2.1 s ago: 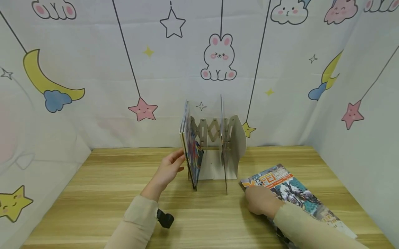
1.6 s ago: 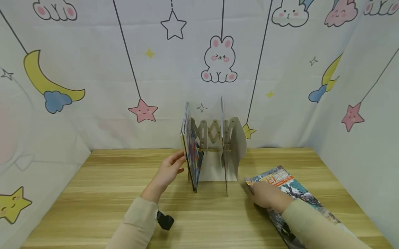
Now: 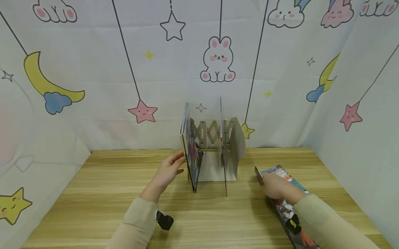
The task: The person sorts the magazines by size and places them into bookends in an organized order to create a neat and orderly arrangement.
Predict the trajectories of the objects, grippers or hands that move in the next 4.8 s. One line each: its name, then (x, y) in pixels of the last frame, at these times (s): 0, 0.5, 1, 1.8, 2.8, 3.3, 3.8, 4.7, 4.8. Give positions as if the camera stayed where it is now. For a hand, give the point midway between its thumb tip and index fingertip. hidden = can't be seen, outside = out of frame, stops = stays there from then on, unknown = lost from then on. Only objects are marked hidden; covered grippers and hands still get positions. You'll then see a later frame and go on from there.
magazine with purple back cover: (291, 207) (289, 206) (288, 205) (285, 206) (281, 206) (280, 206) (278, 204) (275, 204) (275, 203)
right hand: (260, 188) (260, 185) (262, 183) (260, 184) (260, 186) (260, 185) (258, 184) (260, 179) (260, 179)

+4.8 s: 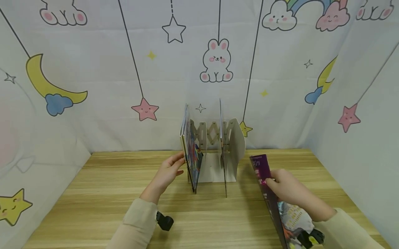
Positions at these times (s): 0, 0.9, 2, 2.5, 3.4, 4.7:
magazine with purple back cover: (275, 203) (271, 194) (271, 187) (273, 184) (272, 187) (262, 179)
right hand: (260, 180) (261, 175) (266, 171) (268, 170) (272, 175) (272, 172)

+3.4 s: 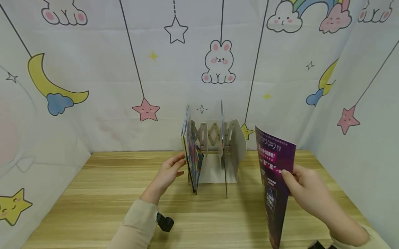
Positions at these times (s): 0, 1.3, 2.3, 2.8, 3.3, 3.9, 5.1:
magazine with purple back cover: (274, 180) (266, 172) (258, 171) (255, 168) (253, 161) (251, 158) (245, 155)
right hand: (274, 169) (275, 166) (269, 171) (264, 168) (262, 164) (257, 163) (251, 164)

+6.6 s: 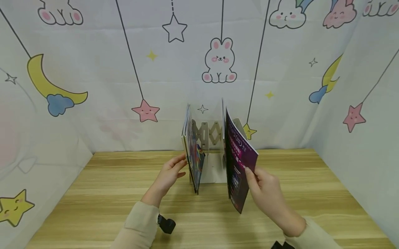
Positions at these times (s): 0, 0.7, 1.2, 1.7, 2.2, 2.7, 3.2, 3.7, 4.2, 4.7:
magazine with purple back cover: (239, 160) (238, 157) (237, 156) (237, 156) (236, 155) (236, 154) (234, 152) (232, 151) (229, 152) hidden
right hand: (240, 169) (240, 165) (239, 162) (239, 162) (237, 159) (237, 158) (235, 154) (231, 152) (225, 152) unknown

